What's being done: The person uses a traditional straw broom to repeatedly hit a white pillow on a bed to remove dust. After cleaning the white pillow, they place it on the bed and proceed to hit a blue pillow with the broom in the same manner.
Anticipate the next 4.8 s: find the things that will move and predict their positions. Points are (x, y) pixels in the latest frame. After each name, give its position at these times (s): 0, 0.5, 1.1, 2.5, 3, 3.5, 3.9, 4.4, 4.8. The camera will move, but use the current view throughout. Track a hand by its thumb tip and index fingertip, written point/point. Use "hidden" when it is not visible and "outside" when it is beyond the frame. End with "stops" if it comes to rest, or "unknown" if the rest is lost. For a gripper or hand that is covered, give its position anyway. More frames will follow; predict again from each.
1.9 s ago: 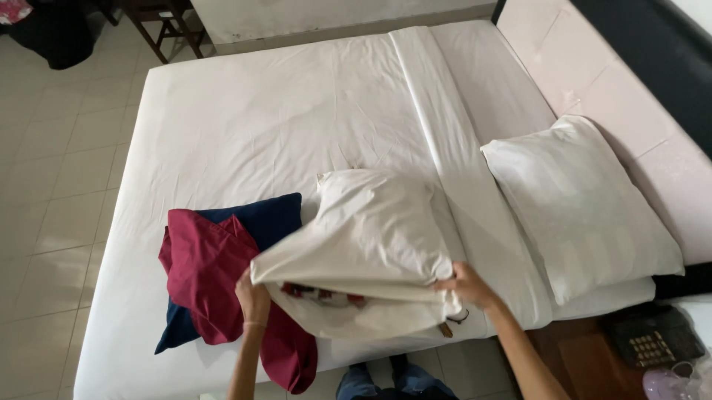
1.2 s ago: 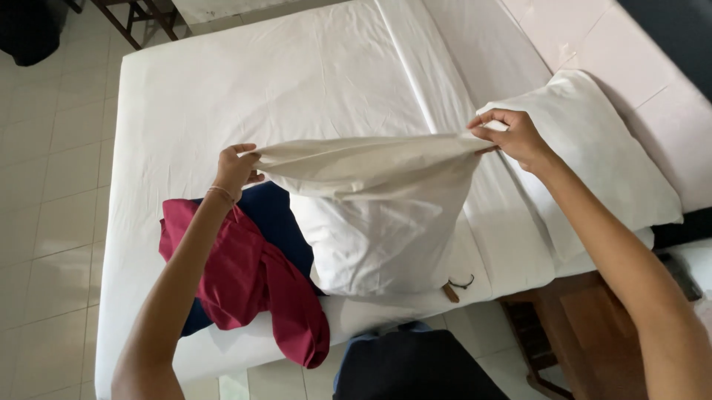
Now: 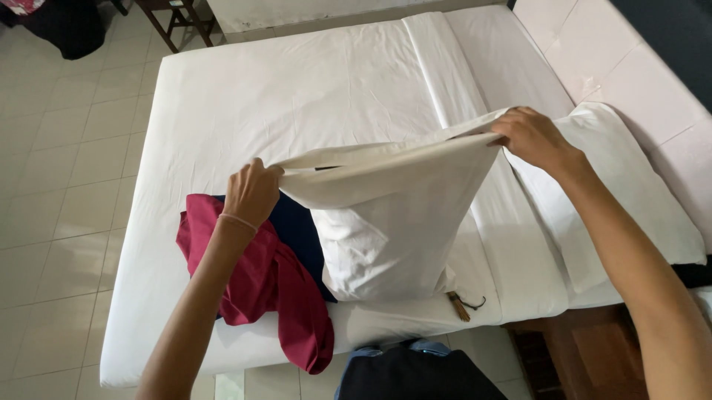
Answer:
white pillow in pillowcase: (389, 217) (383, 200) (379, 188) (478, 157) (442, 124) (453, 137) (456, 139) (461, 136) (477, 175)
left hand: (271, 178)/(278, 179) (280, 122)/(293, 120) (321, 220)/(313, 228) (423, 122)/(415, 107) (445, 184)/(429, 183) (407, 176)/(383, 188) (439, 138)/(428, 163) (443, 131)/(437, 143) (457, 171)/(450, 184)
right hand: (497, 142)/(496, 138) (498, 106)/(507, 104) (456, 215)/(476, 219) (646, 66)/(634, 95) (522, 130)/(534, 130) (535, 148)/(529, 155) (532, 118)/(528, 145) (532, 113)/(531, 117) (556, 193)/(551, 180)

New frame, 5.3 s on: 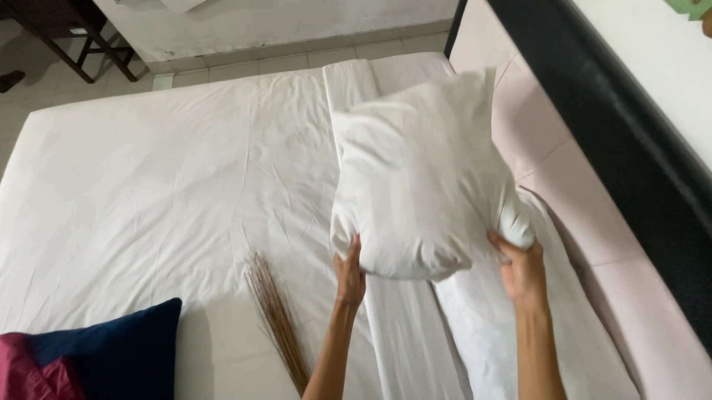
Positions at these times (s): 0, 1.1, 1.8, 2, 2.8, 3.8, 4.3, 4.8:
white pillow in pillowcase: (421, 178) (417, 141) stops
straw broom: (281, 333) (282, 338) (276, 341) (230, 377) outside outside outside outside
dark red cloth: (33, 372) (33, 372) (33, 372) (33, 372) (33, 372) outside outside outside
navy blue pillow: (117, 356) (117, 356) (117, 356) (117, 356) (117, 356) (117, 356) (117, 356) (180, 361)
left hand: (357, 227)/(357, 226) (327, 396)/(309, 394) (300, 382)/(286, 375) (246, 399)/outside outside outside outside unknown
right hand: (479, 230)/(504, 208) (426, 382)/(424, 355) outside outside outside outside outside outside

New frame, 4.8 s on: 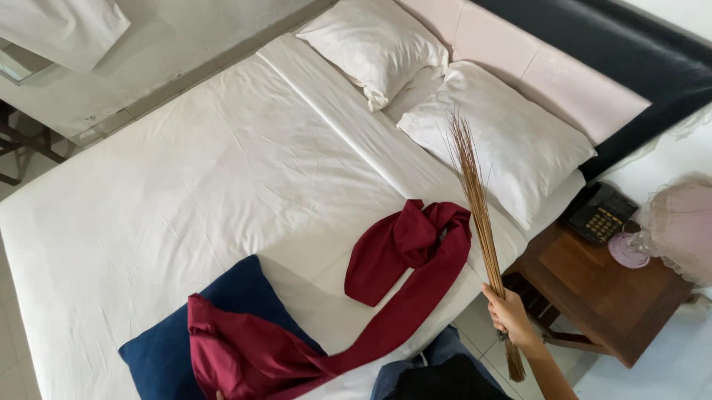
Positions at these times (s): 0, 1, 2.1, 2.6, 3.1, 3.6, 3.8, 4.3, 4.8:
straw broom: (483, 233) (478, 186) (356, 182) (425, 211) (400, 220) (400, 223) (504, 233) (396, 229) (402, 205)
navy blue pillow: (290, 300) (388, 242) (393, 197) (370, 213) (394, 203) (403, 197) (363, 205) (396, 229) (398, 216)
right hand: (479, 285)/(493, 301) (469, 235)/(463, 244) (446, 252)/(453, 246) (497, 281)/(505, 281) (475, 274)/(485, 271) (479, 283)/(482, 284) (506, 274)/(500, 289) (467, 301)/(474, 291) (470, 278)/(479, 274)

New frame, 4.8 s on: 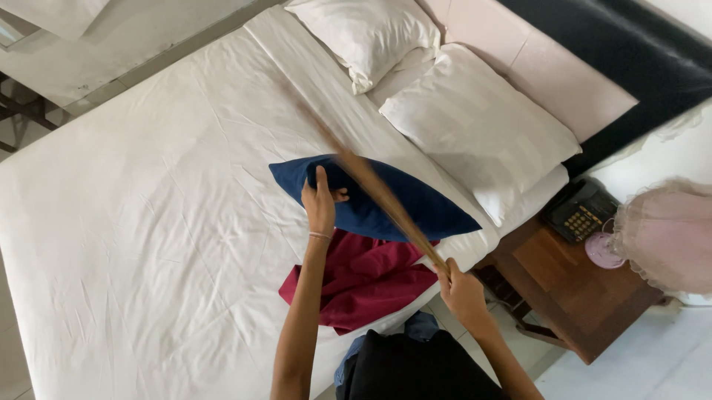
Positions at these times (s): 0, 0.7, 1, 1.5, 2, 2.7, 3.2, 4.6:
straw broom: (378, 191) (520, 200) (436, 200) (418, 200) (537, 206) (401, 204) (353, 225) (383, 227)
navy blue pillow: (378, 202) (299, 159) (298, 197) (314, 200) (319, 195) (304, 219) (307, 224) (321, 228)
left hand: (317, 167)/(328, 180) (227, 124)/(240, 144) (279, 203)/(284, 218) (316, 242)/(326, 257) (336, 242)/(347, 262) (291, 236)/(264, 249) (296, 250)/(289, 251) (287, 205)/(288, 213)
right hand: (438, 266)/(449, 262) (512, 277)/(505, 292) (460, 264)/(460, 277) (436, 270)/(428, 281) (466, 251)/(460, 275) (459, 260)/(465, 271) (414, 260)/(430, 269) (438, 288)/(457, 297)

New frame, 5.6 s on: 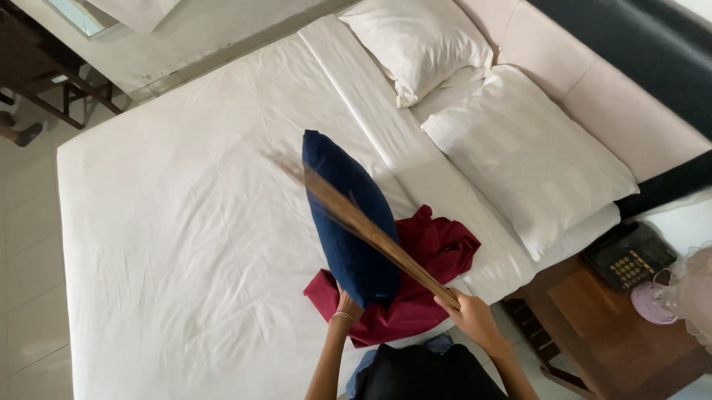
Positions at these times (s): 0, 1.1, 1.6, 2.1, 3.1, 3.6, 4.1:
straw broom: (367, 228) (397, 212) (424, 205) (424, 192) (391, 179) (382, 192) (360, 251)
navy blue pillow: (350, 220) (352, 214) (354, 208) (358, 205) (364, 202) (367, 200) (361, 195)
left hand: (371, 292)/(369, 276) (385, 273)/(386, 253) (385, 275)/(389, 256) (386, 276)/(390, 258) (394, 271)/(398, 253) (395, 271)/(379, 250) (379, 255)/(336, 237)
right hand: (438, 303)/(444, 302) (450, 298)/(463, 303) (449, 287)/(460, 307) (484, 237)/(492, 245) (460, 216)/(467, 221) (456, 223)/(458, 223) (465, 257)/(466, 255)

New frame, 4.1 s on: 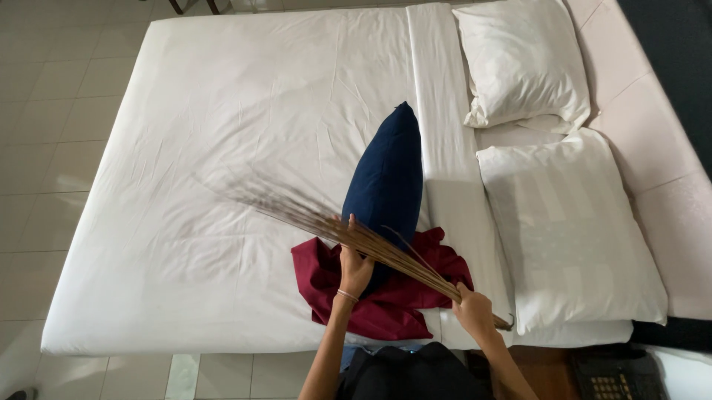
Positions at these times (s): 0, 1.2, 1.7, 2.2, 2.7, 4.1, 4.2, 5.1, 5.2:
straw broom: (362, 239) (462, 220) (342, 246) (445, 199) (413, 248) (445, 252) (464, 242) (472, 260) (455, 241)
navy blue pillow: (385, 189) (375, 196) (343, 188) (327, 180) (331, 182) (369, 174) (367, 176) (347, 186) (343, 187)
left hand: (375, 251)/(343, 216) (365, 256)/(350, 227) (293, 223)/(296, 218) (286, 168)/(294, 168) (306, 173)/(316, 172) (333, 223)/(335, 212) (330, 226)/(332, 215) (297, 232)/(300, 229) (298, 235)/(301, 234)
right hand: (456, 292)/(458, 291) (460, 264)/(460, 276) (403, 313)/(414, 306) (419, 298)/(415, 299) (418, 322)/(424, 328) (437, 308)/(434, 320) (442, 305)/(436, 314) (452, 319)/(444, 332) (440, 318)/(437, 324)

